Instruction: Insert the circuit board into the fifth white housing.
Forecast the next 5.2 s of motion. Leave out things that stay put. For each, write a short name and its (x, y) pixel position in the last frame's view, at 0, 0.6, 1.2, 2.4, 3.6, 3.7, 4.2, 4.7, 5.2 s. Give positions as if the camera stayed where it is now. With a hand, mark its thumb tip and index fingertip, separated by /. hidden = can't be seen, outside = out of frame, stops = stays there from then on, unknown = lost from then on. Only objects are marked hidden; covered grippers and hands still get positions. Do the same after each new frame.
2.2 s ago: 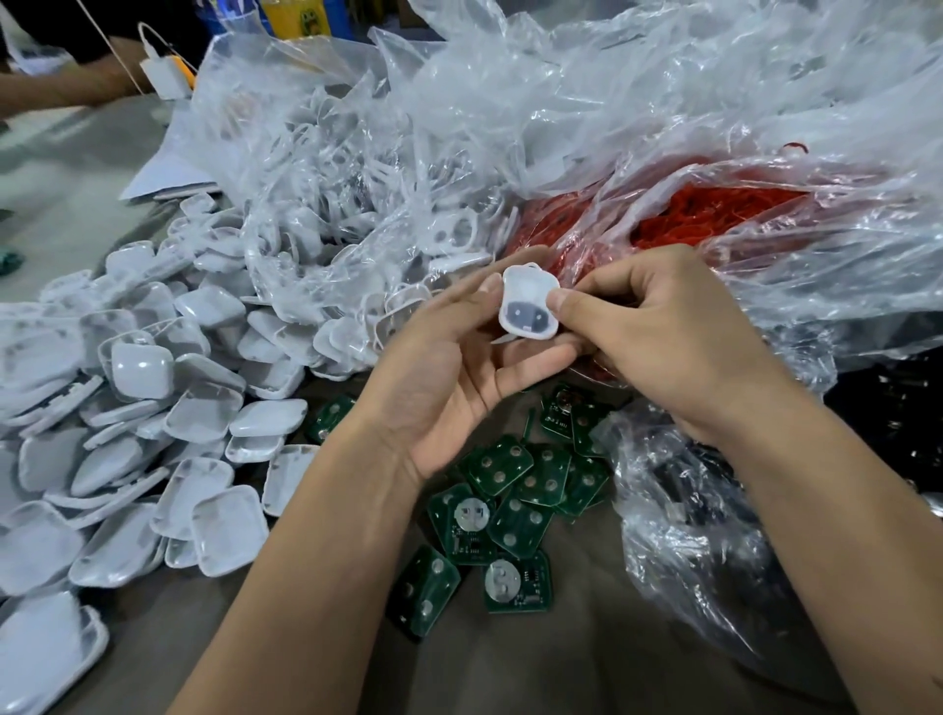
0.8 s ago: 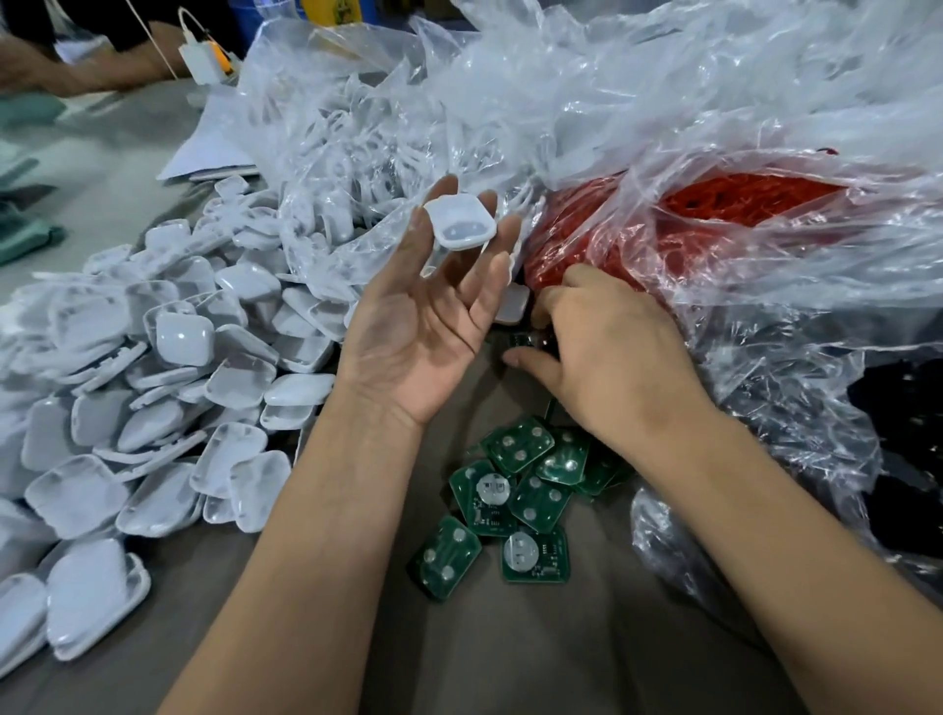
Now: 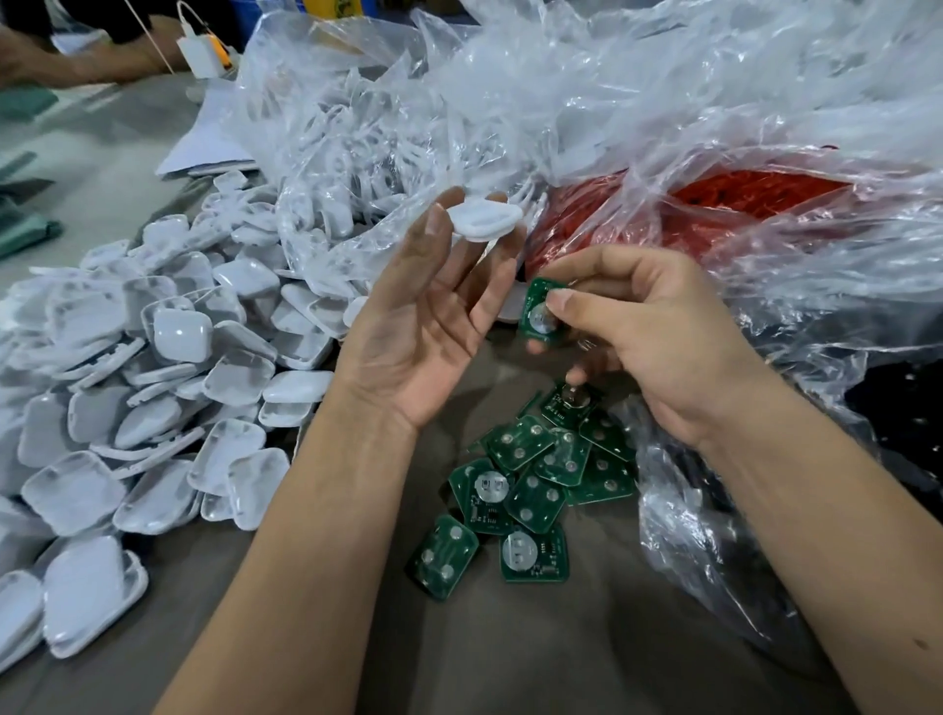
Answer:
white plastic housing with button insert: (483, 220) (525, 366) (515, 372) (511, 369) (543, 326) (545, 327) (546, 325) (546, 321) (545, 317)
green circuit board with coin cell: (545, 311) (587, 265) (535, 291) (548, 274) (552, 314) stops
left hand: (454, 222)/(472, 199) (536, 394)/(516, 325) (509, 310)/(516, 327) (511, 372)/(483, 339) (577, 349)/(529, 269) (578, 350)/(529, 268) (573, 349)/(531, 269) (571, 347)/(532, 268) (575, 339)/(531, 268)
right hand: (554, 300)/(547, 285) (593, 257)/(603, 244) (546, 276)/(546, 269) (566, 264)/(555, 282) (559, 285)/(575, 293) (557, 284)/(572, 293) (550, 289)/(566, 292) stops

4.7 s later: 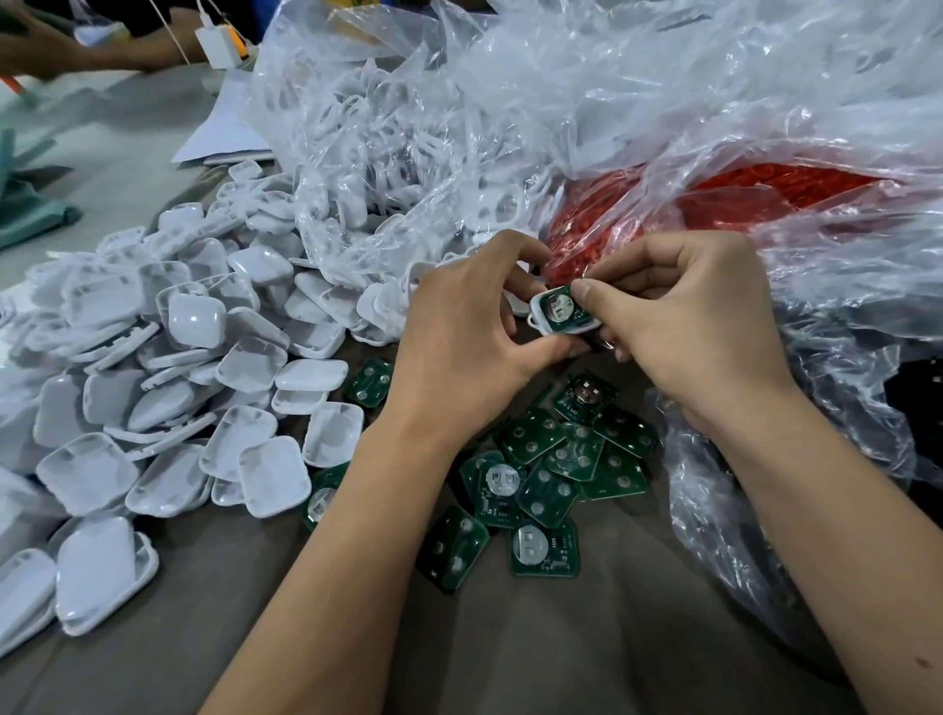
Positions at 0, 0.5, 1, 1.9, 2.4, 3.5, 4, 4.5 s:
white plastic housing with button insert: (561, 315) (560, 311) (569, 298) (561, 276) (542, 276) (556, 283) (563, 284) (567, 286)
green circuit board with coin cell: (564, 308) (563, 305) (572, 298) (564, 279) (544, 281) (557, 290) (564, 292) (568, 295)
left hand: (586, 342)/(548, 261) (590, 334)/(547, 261) (595, 330)/(546, 258) (556, 277)/(546, 282) (533, 277)/(536, 254) (546, 280)/(545, 264) (549, 282)/(548, 264) (555, 283)/(554, 265)
right hand: (571, 279)/(589, 287) (567, 284)/(586, 286) (592, 255)/(599, 271) (576, 264)/(594, 281) (588, 248)/(579, 290) (572, 299)/(580, 287) (577, 276)/(587, 286) (577, 281)/(589, 286)

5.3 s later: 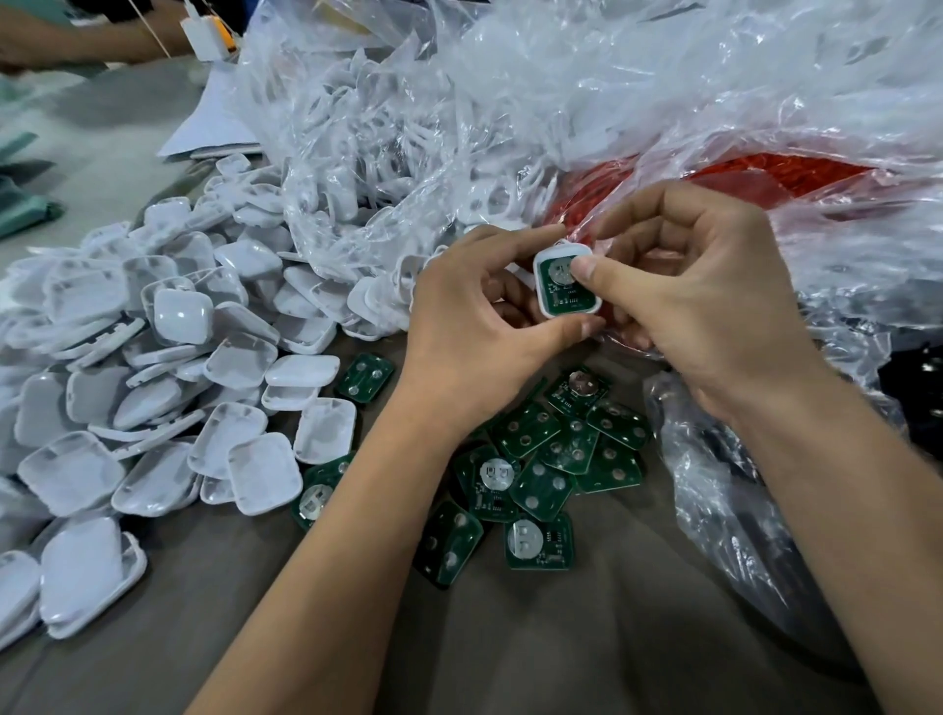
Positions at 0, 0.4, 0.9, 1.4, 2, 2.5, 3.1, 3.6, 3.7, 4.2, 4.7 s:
left hand: (598, 319)/(558, 237) (598, 320)/(553, 240) (600, 317)/(557, 235) (598, 317)/(555, 236) (592, 321)/(556, 245) (598, 322)/(554, 247) (592, 323)/(547, 252) (590, 322)/(547, 255) (589, 322)/(546, 246) (598, 319)/(556, 246) (597, 299)/(557, 253)
right hand: (579, 263)/(598, 245) (563, 279)/(572, 252) (561, 281)/(574, 252) (564, 281)/(570, 254) (562, 284)/(577, 265) (564, 282)/(578, 265) (566, 258)/(572, 260) (615, 219)/(600, 233) (617, 218)/(602, 231) (616, 221)/(598, 232) (606, 225)/(592, 240)

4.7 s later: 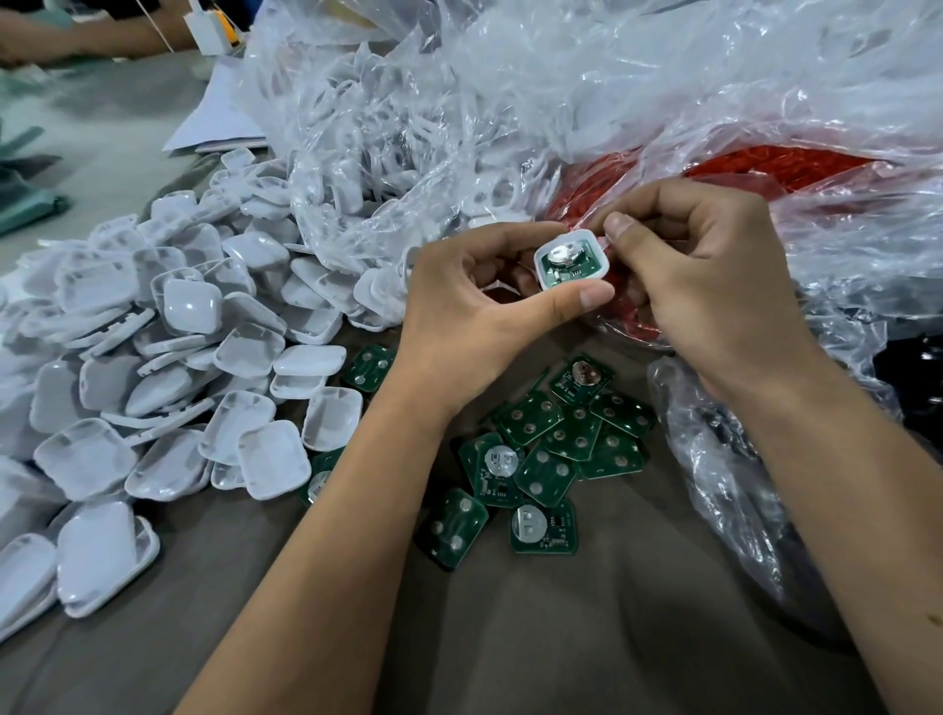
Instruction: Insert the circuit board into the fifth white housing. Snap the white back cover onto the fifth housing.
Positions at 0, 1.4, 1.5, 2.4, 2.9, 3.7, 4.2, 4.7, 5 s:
white plastic housing with button insert: (570, 261) (567, 256) (580, 235) (410, 170) (92, 166) (485, 229) (480, 219) stops
green circuit board with coin cell: (570, 262) (569, 257) (583, 237) (409, 162) (85, 153) (486, 227) (480, 217) (481, 220) (488, 221)
white plastic back cover: (274, 458) (274, 458) (274, 458) (270, 460) (268, 461) (575, 276) (589, 233) (584, 229) (597, 229)
left hand: (602, 288)/(561, 243) (564, 303)/(533, 233) (570, 293)/(537, 224) (384, 180)/(414, 165) (45, 186)/(141, 166) (455, 227)/(499, 207) (459, 218)/(491, 194) (448, 224)/(485, 200) (481, 220)/(498, 191)
right hand: (610, 215)/(596, 230) (542, 279)/(567, 275) (558, 262)/(579, 250) (488, 295)/(506, 291) (233, 507)/(264, 461) (548, 327)/(556, 232) (601, 247)/(579, 215) (586, 258)/(568, 227) (617, 223)/(610, 197)

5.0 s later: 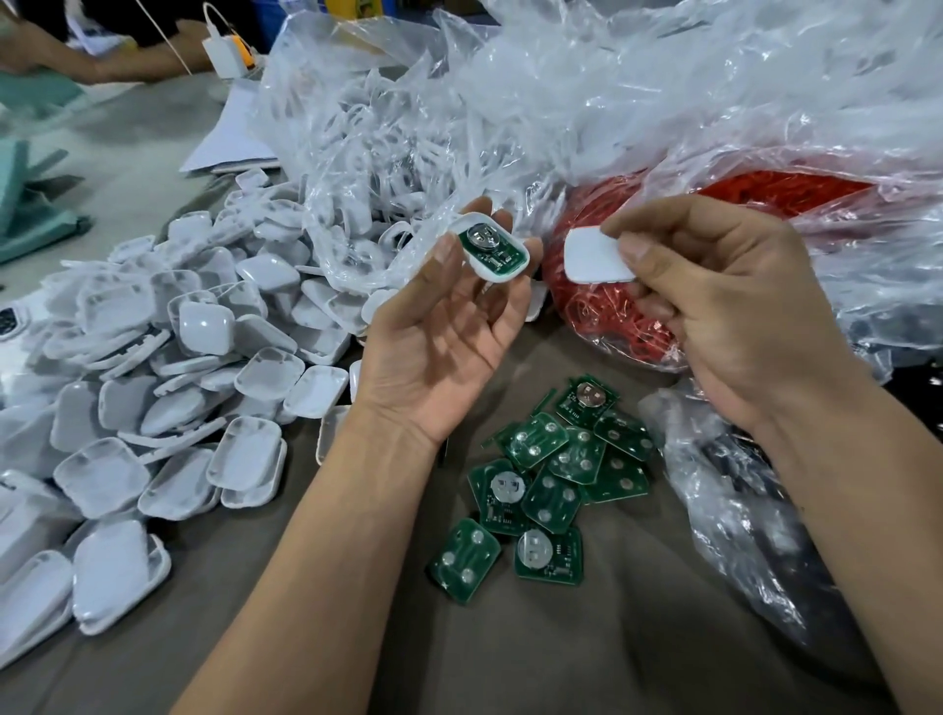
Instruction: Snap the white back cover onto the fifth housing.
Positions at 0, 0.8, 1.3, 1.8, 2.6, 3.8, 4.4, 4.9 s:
white plastic housing with button insert: (491, 248) (526, 271) (511, 258) (498, 255) (549, 277) (559, 276) (572, 296) (580, 301)
green circuit board with coin cell: (492, 248) (527, 274) (511, 256) (498, 253) (542, 275) hidden hidden hidden
white plastic back cover: (600, 255) (644, 277) (603, 274) (616, 260) (581, 272) (571, 270) (575, 293) (581, 298)
left hand: (484, 250)/(503, 217) (518, 270)/(558, 228) (511, 251)/(564, 237) (501, 246)/(563, 230) (554, 316)/(548, 250) (566, 314)/(550, 253) (542, 281)/(542, 288) (553, 289)/(553, 287)
right hand: (619, 249)/(612, 224) (576, 296)/(594, 251) (580, 289)/(586, 242) (584, 294)/(595, 232) (572, 303)/(567, 235) (580, 302)/(556, 244) (569, 321)/(563, 244) (594, 266)/(583, 274)

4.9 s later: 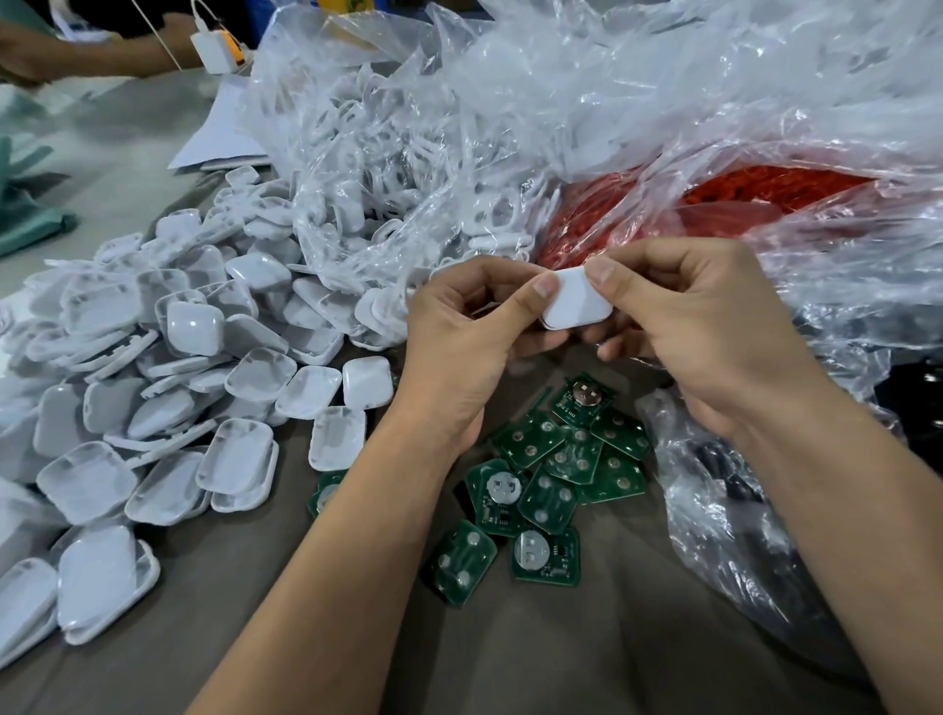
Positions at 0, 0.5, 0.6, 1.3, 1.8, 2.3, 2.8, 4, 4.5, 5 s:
white plastic housing with button insert: (575, 299) (567, 303) (565, 303) (566, 302) (557, 298) (558, 304) (545, 304) (548, 302) (561, 270) hidden
white plastic back cover: (576, 296) (568, 300) (567, 300) (568, 300) (558, 295) (560, 299) (545, 298) hidden hidden hidden
left hand: (548, 287)/(548, 285) (549, 291)/(550, 288) (549, 293)/(549, 291) (547, 281)/(547, 285) (553, 304)/(554, 294) (556, 312)/(546, 287) (544, 307)/(537, 296) (522, 275)/(524, 298) (534, 236)/(541, 259) (566, 37)/(570, 25)
right hand: (589, 264)/(578, 272) (578, 276)/(573, 272) (578, 277)/(573, 271) (579, 265)/(577, 268) (574, 292)/(561, 274) (569, 306)/(565, 287) (559, 301)/(552, 283) (568, 286)/(545, 301) (583, 237)/(554, 237) outside

